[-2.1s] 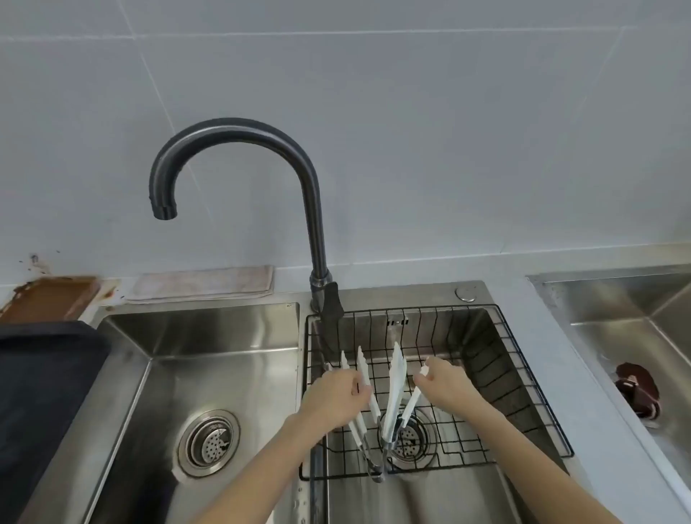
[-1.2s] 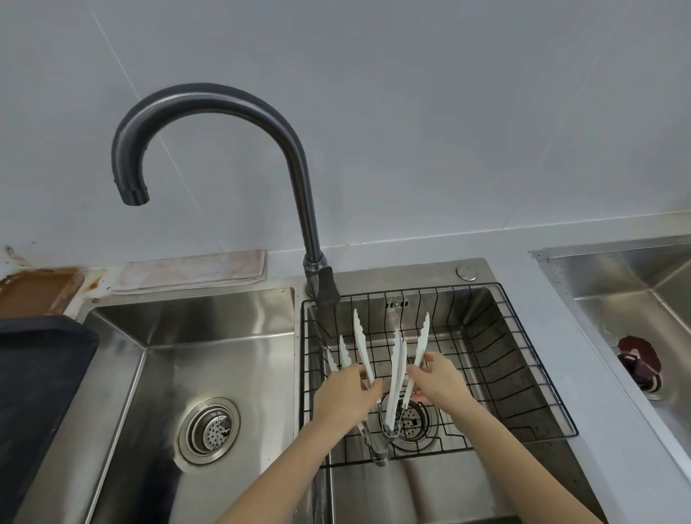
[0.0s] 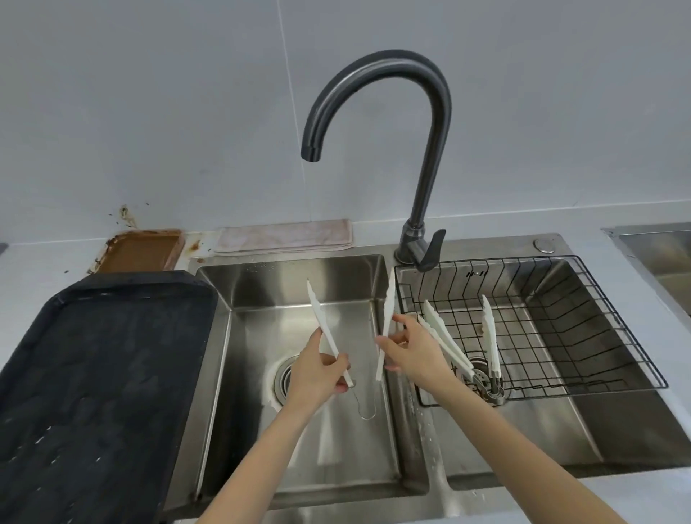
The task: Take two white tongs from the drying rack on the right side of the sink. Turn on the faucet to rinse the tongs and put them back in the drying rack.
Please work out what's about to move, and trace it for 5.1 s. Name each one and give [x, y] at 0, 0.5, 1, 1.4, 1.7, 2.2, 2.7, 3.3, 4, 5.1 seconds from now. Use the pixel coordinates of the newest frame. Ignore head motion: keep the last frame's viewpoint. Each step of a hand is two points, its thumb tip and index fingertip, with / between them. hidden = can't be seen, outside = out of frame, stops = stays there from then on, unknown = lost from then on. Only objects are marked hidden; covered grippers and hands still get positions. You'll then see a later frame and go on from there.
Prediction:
white tongs: [361, 344] [343, 316] [340, 315] [339, 318] [329, 314] [316, 315] [322, 303] [307, 297] [305, 299] [298, 298]
left hand: [346, 351]/[332, 323] [330, 327]/[318, 298] [328, 326]/[309, 298] [327, 328]/[305, 302] [322, 329]/[308, 307] [308, 336]/[311, 327] [309, 316]/[317, 315] [284, 283]/[283, 285] [296, 279]/[288, 274] [300, 263]/[294, 260]
right hand: [376, 332]/[389, 310] [419, 234]/[444, 218] [429, 235]/[433, 241] [430, 239]/[434, 241] [418, 243]/[428, 228] [329, 260]/[322, 264] [325, 234]/[323, 254] [318, 240]/[316, 234] [341, 242]/[315, 244] [325, 260]/[315, 260]

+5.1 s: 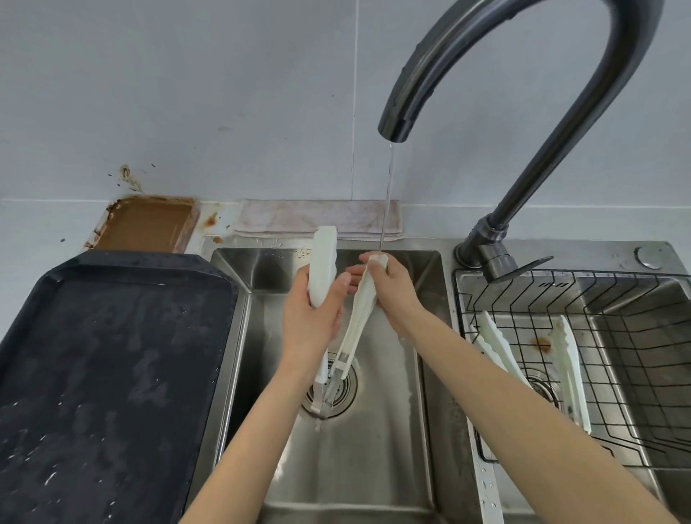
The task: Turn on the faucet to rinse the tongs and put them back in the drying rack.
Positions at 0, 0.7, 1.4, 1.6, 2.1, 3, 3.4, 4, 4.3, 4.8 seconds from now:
white tongs: [340, 318] [345, 286] [398, 313] [401, 318] [408, 329] [412, 313] [421, 316] [415, 301] [388, 287] [388, 287]
left hand: [347, 273]/[339, 269] [332, 262]/[334, 254] [362, 281]/[363, 277] [369, 260]/[374, 260] [386, 244]/[398, 266] [360, 241]/[384, 245] [380, 245]/[392, 257] [387, 253]/[391, 227] [347, 257]/[345, 232] [348, 257]/[342, 243]
right hand: [373, 260]/[359, 259] [371, 208]/[355, 208] [410, 243]/[411, 238] [421, 249]/[420, 251] [433, 252]/[422, 241] [446, 227]/[448, 218] [418, 233]/[422, 217] [411, 232]/[412, 217] [369, 204]/[357, 200] [391, 179]/[386, 209]

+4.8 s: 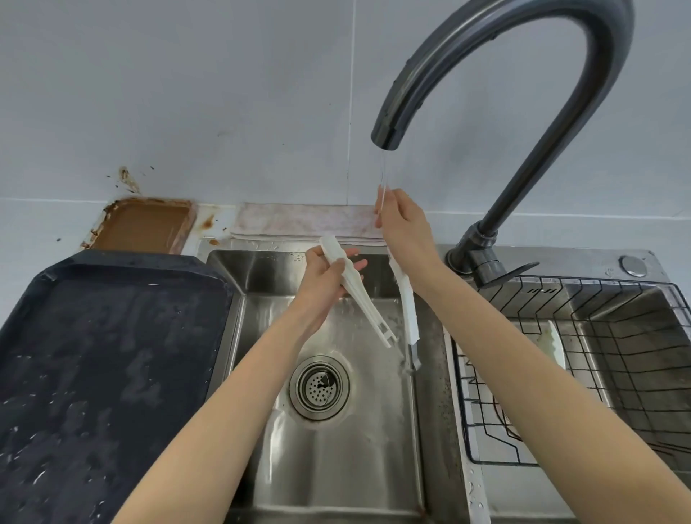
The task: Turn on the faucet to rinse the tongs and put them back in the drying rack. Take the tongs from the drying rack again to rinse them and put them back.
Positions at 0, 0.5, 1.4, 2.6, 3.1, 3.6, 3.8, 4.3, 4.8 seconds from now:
white tongs: [380, 290] [355, 341] [357, 373] stops
white tongs: [548, 348] [548, 348] [548, 348] [548, 348] [548, 348] [603, 413] [614, 414] [554, 416] [430, 335]
left hand: [342, 260]/[336, 247] [325, 294]/[320, 291] [334, 335]/[329, 334] [418, 319]/[414, 292] [522, 374]/[505, 353] [525, 382]/[507, 373] [527, 372]/[506, 346] [450, 339]/[444, 335] [374, 283]/[379, 279]
right hand: [384, 185]/[379, 213] [378, 300]/[391, 301] [380, 341]/[385, 346] [463, 325]/[466, 291] [557, 369]/[563, 339] [552, 377]/[555, 354] [560, 366]/[563, 338] [517, 356]/[523, 316] [422, 311]/[430, 279]

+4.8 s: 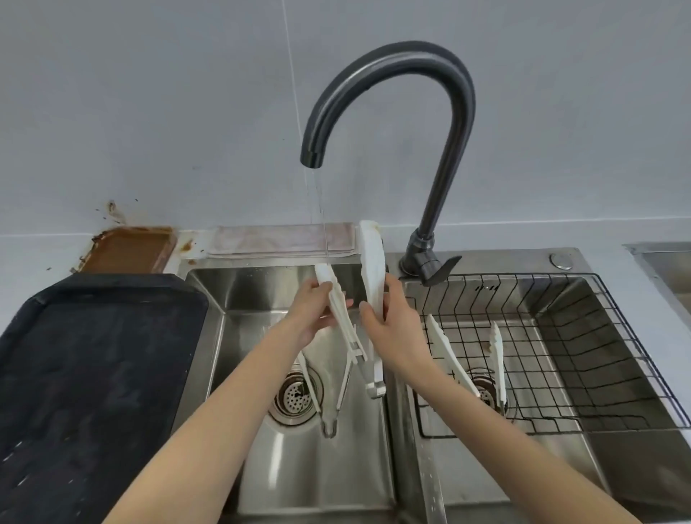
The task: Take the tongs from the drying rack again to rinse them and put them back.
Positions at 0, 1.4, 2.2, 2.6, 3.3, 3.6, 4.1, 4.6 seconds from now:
white tongs: [360, 311] [352, 317] [315, 310] [325, 310] [318, 306] [302, 298] [306, 310] [351, 302]
left hand: [330, 285]/[335, 282] [310, 234]/[327, 252] [254, 286]/[268, 278] [280, 284]/[291, 278] [278, 271]/[282, 270] [290, 241]/[281, 253] [286, 243]/[275, 265] [331, 252]/[340, 263]
right hand: [362, 299]/[371, 274] [362, 304]/[355, 307] [311, 248]/[311, 249] [313, 230]/[310, 253] [309, 242]/[308, 227] [335, 242]/[321, 239] [323, 232]/[314, 247] [369, 248]/[363, 253]

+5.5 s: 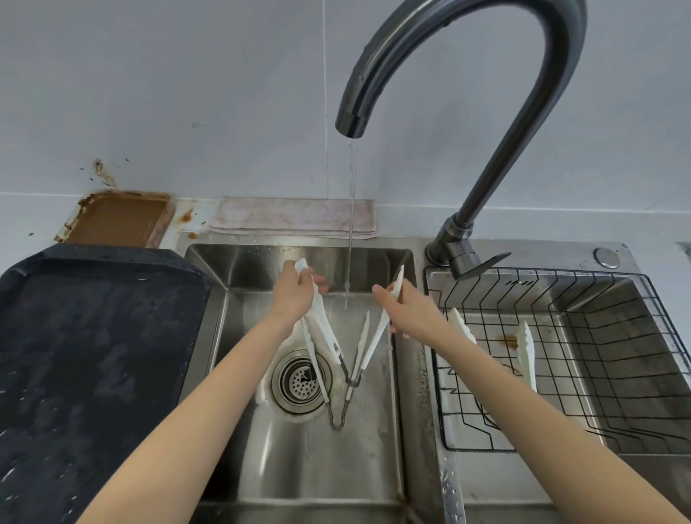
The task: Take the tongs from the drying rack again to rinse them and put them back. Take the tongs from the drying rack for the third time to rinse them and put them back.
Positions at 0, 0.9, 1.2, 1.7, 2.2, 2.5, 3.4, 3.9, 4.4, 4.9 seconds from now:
white tongs: [353, 324] [336, 386] [335, 382] [337, 392] stops
white tongs: [502, 363] [502, 363] [502, 363] [502, 363] [502, 363] [508, 373] [507, 372] [394, 355] [327, 316] [321, 317]
left hand: [303, 269]/[306, 268] [305, 352]/[298, 346] [308, 350]/[308, 344] [312, 328]/[313, 316] [428, 320]/[434, 311] [488, 360]/[477, 344] [511, 363]/[493, 362] [377, 353]/[374, 356] [307, 304]/[305, 308] [293, 304]/[302, 308]
right hand: [370, 285]/[380, 298] [361, 344]/[367, 357] [361, 352]/[365, 360] [366, 334]/[375, 323] [501, 322]/[493, 306] [528, 357]/[530, 345] [531, 371]/[529, 353] [427, 347]/[435, 314] [355, 269]/[360, 250] [331, 247]/[328, 254]

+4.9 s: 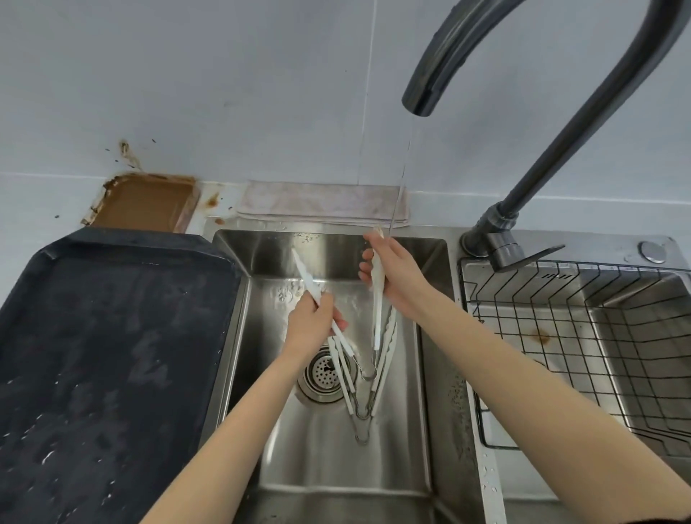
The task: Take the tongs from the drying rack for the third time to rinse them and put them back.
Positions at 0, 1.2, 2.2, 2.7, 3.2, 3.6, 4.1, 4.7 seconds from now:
white tongs: [352, 308] [372, 305] [353, 298] [368, 296] [407, 301] [386, 292] [401, 292] [413, 274]
left hand: [325, 294]/[334, 298] [346, 289]/[352, 294] [331, 278]/[337, 283] [345, 264]/[342, 255] [401, 231]/[410, 217] [383, 204]/[392, 199] [391, 235]/[397, 207] [400, 205]/[414, 190]
right hand: [366, 236]/[362, 243] [398, 226]/[384, 225] [385, 217]/[360, 221] [387, 211]/[376, 209] [465, 249]/[464, 256] [453, 234]/[451, 244] [450, 214]/[456, 214] [419, 263]/[410, 258]

